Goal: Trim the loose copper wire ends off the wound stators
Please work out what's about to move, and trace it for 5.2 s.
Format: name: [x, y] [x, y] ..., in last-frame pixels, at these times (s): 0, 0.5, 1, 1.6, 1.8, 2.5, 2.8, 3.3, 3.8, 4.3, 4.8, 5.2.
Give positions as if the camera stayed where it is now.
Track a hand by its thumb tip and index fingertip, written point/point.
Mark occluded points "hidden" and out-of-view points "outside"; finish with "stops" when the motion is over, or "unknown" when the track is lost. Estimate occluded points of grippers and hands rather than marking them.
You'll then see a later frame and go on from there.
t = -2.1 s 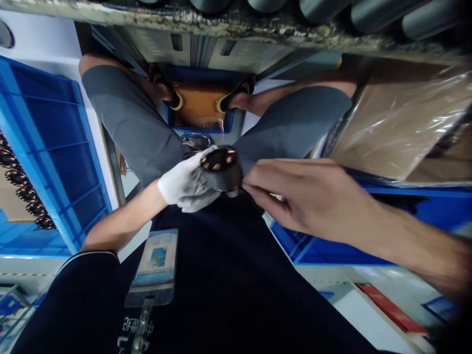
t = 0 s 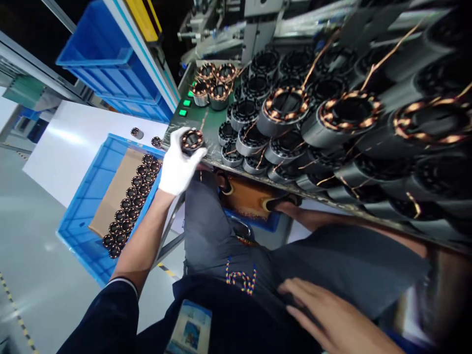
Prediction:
copper-wound stator: [192, 143] [207, 137] stops
copper-wound stator: [201, 92] [198, 95] [189, 140] [251, 235] [255, 235] [265, 240] [280, 251] [288, 252] [250, 227] [270, 266] [274, 265] [277, 277]
left hand: [205, 155]/[194, 134] [207, 107]/[192, 92] [212, 147]/[202, 121] [276, 270]/[255, 234] [271, 258]/[267, 237] [296, 272]/[274, 232] [298, 294]/[289, 240] [285, 248]/[280, 253] [278, 240]/[260, 221] [299, 297]/[275, 246] [279, 278]/[280, 260] [272, 280]/[279, 269]

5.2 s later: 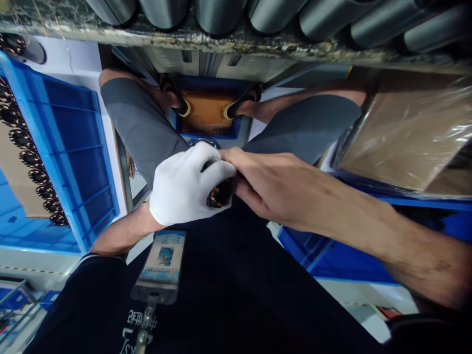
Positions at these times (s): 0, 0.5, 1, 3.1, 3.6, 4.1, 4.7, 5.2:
copper-wound stator: [220, 191] [234, 168] [236, 188] hidden hidden outside stops
copper-wound stator: hidden hidden hidden hidden hidden [191, 163] [209, 156] [220, 159]
right hand: [237, 182]/[220, 172] [244, 191]/[273, 196] [277, 196]/[283, 192] unknown

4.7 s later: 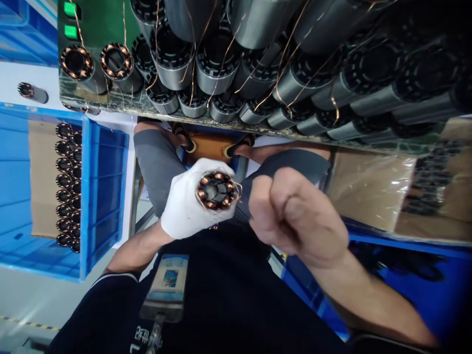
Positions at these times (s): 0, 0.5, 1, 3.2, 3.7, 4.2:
copper-wound stator: [217, 192] [225, 195] [215, 181] [231, 221] [240, 201] [246, 223]
left hand: [237, 201]/[223, 174] [246, 217]/[231, 170] [226, 176]/[232, 175] [238, 221]/[244, 210] [222, 196]/[218, 223] [260, 228]/[254, 218]
right hand: [279, 200]/[275, 218] [247, 206]/[249, 212] [253, 211]/[264, 225] [243, 215]/[242, 214] [248, 221]/[266, 227] [278, 217]/[275, 226]

